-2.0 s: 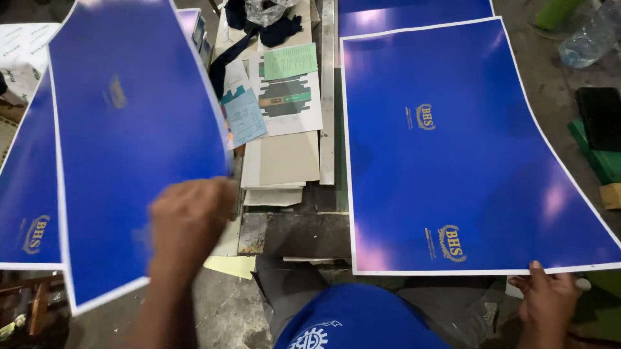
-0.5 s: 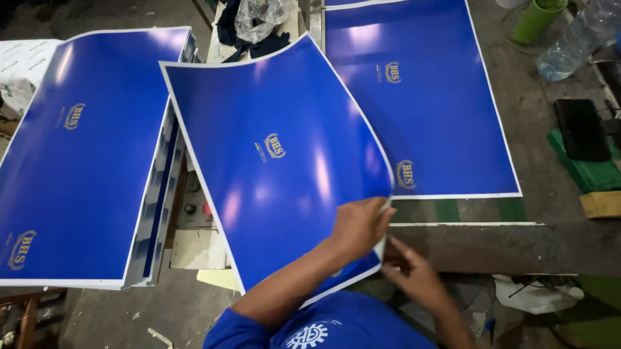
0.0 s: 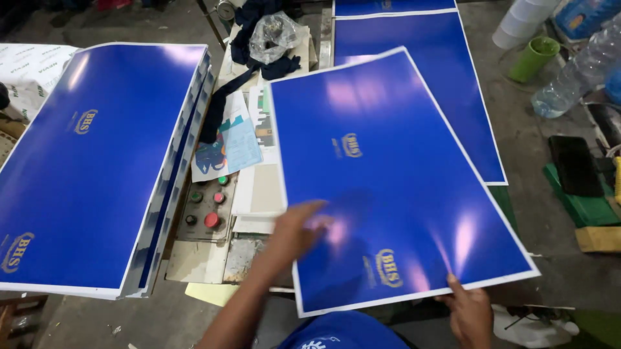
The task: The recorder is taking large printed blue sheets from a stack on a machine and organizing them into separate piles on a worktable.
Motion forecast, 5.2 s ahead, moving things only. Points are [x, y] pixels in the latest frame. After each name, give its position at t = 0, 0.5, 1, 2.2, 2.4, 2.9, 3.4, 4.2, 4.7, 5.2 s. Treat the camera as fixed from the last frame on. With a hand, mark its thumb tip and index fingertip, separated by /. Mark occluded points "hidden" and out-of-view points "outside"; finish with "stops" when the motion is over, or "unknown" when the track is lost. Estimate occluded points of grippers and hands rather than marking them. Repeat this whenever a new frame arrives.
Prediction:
blue BHS printed sheet: [388, 184] [427, 187] [430, 180] [423, 171] [415, 155] [379, 67] stops
blue BHS printed sheet: [97, 165] [89, 157] [66, 130] [235, 190] [230, 197] [295, 197] [371, 193] [419, 188] [427, 190] [424, 189]
blue BHS printed sheet: hidden hidden [76, 177] [76, 177] [76, 177] [76, 177] [76, 177] [74, 162] [120, 162] [218, 186]
left hand: [319, 228]/[319, 203] [142, 245]/[116, 249] [86, 213]/[89, 213] [299, 231]/[295, 228] [309, 230]/[306, 226] [393, 239]/[391, 229] [293, 229]/[292, 207] [84, 236]/[80, 241] [186, 205]/[180, 212] [311, 228]/[299, 231]
right hand: [451, 276]/[452, 270] [497, 281]/[504, 268] [504, 290]/[509, 278] [476, 264]/[478, 260] [471, 244]/[471, 239] [384, 301]/[389, 266] [449, 281]/[452, 274] [513, 296]/[523, 284] [511, 299]/[516, 293] [496, 298]/[499, 290]

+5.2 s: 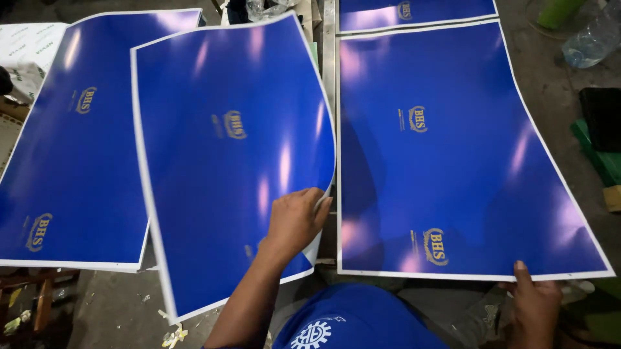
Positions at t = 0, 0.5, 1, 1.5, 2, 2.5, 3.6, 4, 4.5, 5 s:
blue BHS printed sheet: [451, 155] [439, 120] outside stops
blue BHS printed sheet: [238, 160] [267, 163] [321, 165] [406, 158] [447, 147] [441, 149] [440, 137] outside stops
blue BHS printed sheet: [82, 141] [82, 141] [82, 141] [82, 141] [85, 140] [86, 143] [176, 170] [177, 178] [281, 174] [372, 156]
blue BHS printed sheet: hidden hidden hidden hidden hidden hidden [41, 161] [41, 161] [41, 161] [34, 147]
left hand: [329, 200]/[317, 204] [346, 196]/[337, 196] [423, 194]/[420, 184] [263, 173]/[260, 160] [149, 240]/[126, 235] [139, 237]/[122, 240] [287, 188]/[281, 189] [310, 199]/[308, 193] [414, 213]/[408, 202] [159, 208]/[146, 207]
right hand: [519, 263]/[521, 256] [504, 219]/[503, 210] [397, 274]/[407, 238] [482, 251]/[480, 248] [532, 253]/[530, 247] [525, 258]/[526, 252] [494, 237]/[494, 232] [480, 211]/[477, 205] [392, 249]/[391, 238] [466, 227]/[469, 219]

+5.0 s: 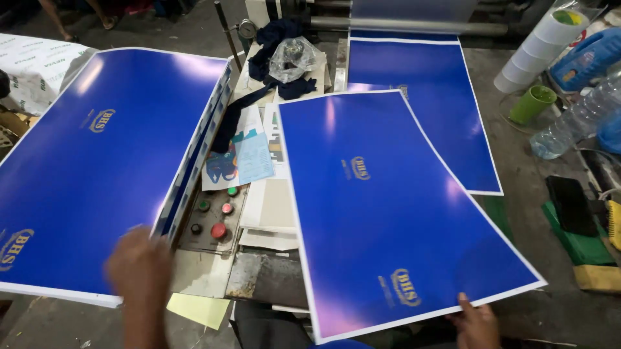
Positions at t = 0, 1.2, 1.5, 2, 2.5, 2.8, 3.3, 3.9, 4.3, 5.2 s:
blue BHS printed sheet: [388, 213] [444, 221] [445, 228] [450, 204] [429, 158] [406, 75] stops
blue BHS printed sheet: [107, 165] [195, 178] [239, 189] [262, 191] [253, 193] [249, 195] [301, 206] [396, 210] [427, 206] [439, 217]
blue BHS printed sheet: hidden [93, 171] [93, 171] [93, 171] [93, 171] [93, 171] [93, 171] [93, 171] [50, 159] [126, 170]
left hand: [168, 239]/[155, 237] [278, 232]/[269, 236] [314, 235]/[308, 235] [304, 238]/[300, 239] [306, 245]/[302, 240] [310, 251]/[307, 244] [409, 274]/[404, 261] [157, 244]/[133, 243] [129, 265]/[110, 275] [166, 235]/[151, 246]
right hand: [460, 295]/[462, 287] [522, 326]/[522, 314] [512, 340]/[513, 323] [494, 310]/[496, 299] [468, 230]/[469, 225] [459, 225]/[456, 221] [378, 293]/[375, 283] [482, 298]/[485, 284] [534, 288]/[534, 274] [507, 327]/[511, 316]

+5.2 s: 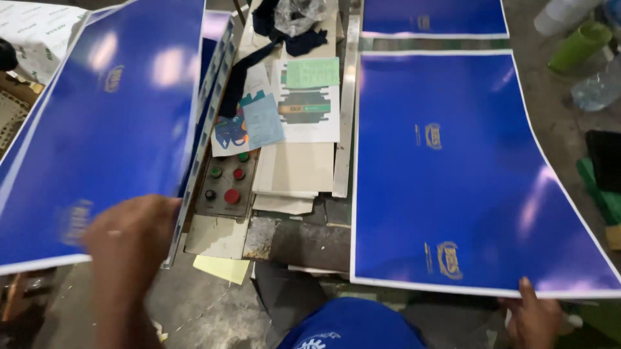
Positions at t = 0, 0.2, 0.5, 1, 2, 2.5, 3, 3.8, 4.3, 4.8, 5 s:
blue BHS printed sheet: [461, 174] [458, 156] [451, 129] [418, 28] [418, 28] [418, 28] [418, 28] [418, 28] [418, 28] hidden hidden
blue BHS printed sheet: [112, 136] [167, 162] [202, 175] [240, 185] [428, 177] [465, 187] [459, 176] [419, 32] stops
blue BHS printed sheet: hidden [58, 171] [58, 171] [58, 171] [58, 171] [56, 146] [103, 141] [223, 198] [331, 178] [411, 168] [430, 160]
blue BHS printed sheet: hidden hidden hidden hidden hidden hidden [66, 166] [66, 166] [66, 166] [66, 166] [82, 146]
left hand: [175, 202]/[162, 213] [249, 210]/[235, 218] [286, 214]/[277, 218] [345, 234]/[340, 225] [168, 236]/[134, 239] [102, 230]/[95, 244] [95, 215]/[77, 238] [339, 236]/[332, 235] [411, 272]/[408, 246] [220, 236]/[197, 209] [186, 247]/[171, 218]
right hand: [522, 280]/[527, 270] [508, 252]/[511, 242] [495, 200]/[495, 197] [436, 229]/[435, 216] [508, 267]/[516, 253] [541, 289]/[546, 269] [517, 281]/[523, 274] [462, 244]/[463, 233] [410, 273]/[409, 262] [505, 263]/[505, 245] [518, 241]/[517, 225]

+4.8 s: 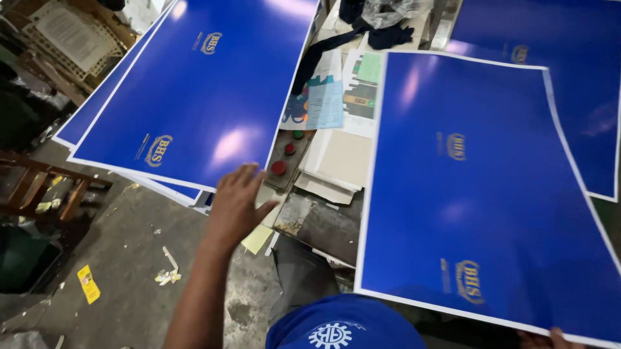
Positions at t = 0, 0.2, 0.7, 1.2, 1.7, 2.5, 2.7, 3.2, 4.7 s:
blue BHS printed sheet: [480, 194] [503, 192] [518, 211] [540, 219] [554, 205] [593, 137] [593, 137] [593, 137] hidden
blue BHS printed sheet: [204, 87] [206, 86] [221, 78] [354, 121] [356, 133] [402, 170] [416, 182] [492, 196] [536, 220]
blue BHS printed sheet: hidden hidden hidden [216, 92] [216, 92] [216, 92] [216, 92] [182, 95] [223, 63]
left hand: [277, 204]/[265, 173] [243, 205]/[238, 175] [237, 168]/[234, 167] [367, 201]/[367, 195] [372, 204]/[369, 202] [467, 273]/[460, 264] [480, 302]/[480, 288] [237, 171]/[227, 168] [158, 147]/[136, 152]
right hand: [556, 325]/[561, 306] [579, 307]/[581, 289] [600, 322]/[603, 308] outside [564, 341]/[572, 332] [425, 293]/[431, 275] [444, 296]/[442, 288] [533, 320]/[543, 304] outside

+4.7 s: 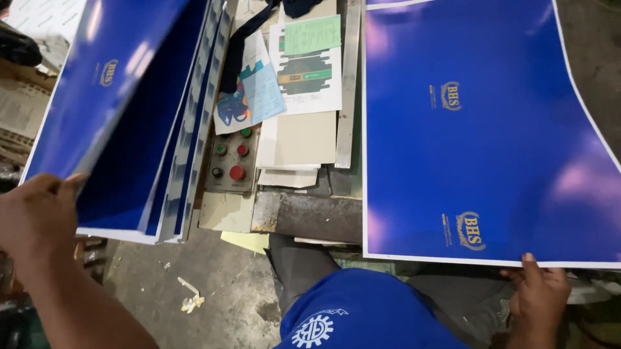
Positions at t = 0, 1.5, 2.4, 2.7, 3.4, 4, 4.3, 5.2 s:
blue BHS printed sheet: [480, 136] [446, 38] [446, 38] hidden hidden hidden hidden hidden
blue BHS printed sheet: [102, 82] [356, 139] [451, 134] [459, 129] [465, 130] [460, 84] [458, 40] [458, 40]
blue BHS printed sheet: hidden [117, 129] [117, 129] [117, 129] [117, 129] [125, 120] [205, 138] [432, 129]
left hand: [86, 190]/[66, 202] [383, 201]/[378, 187] [216, 168]/[201, 170] [221, 165]/[205, 166] [218, 192]/[189, 186] [184, 188]/[179, 197] [319, 193]/[314, 191] [185, 175]/[179, 174]
right hand: [526, 254]/[530, 253] [458, 236]/[459, 226] [537, 258]/[546, 246] [540, 261]/[544, 255] [538, 261]/[541, 258] [510, 195]/[512, 185] [422, 218]/[424, 200] [508, 242]/[509, 235]

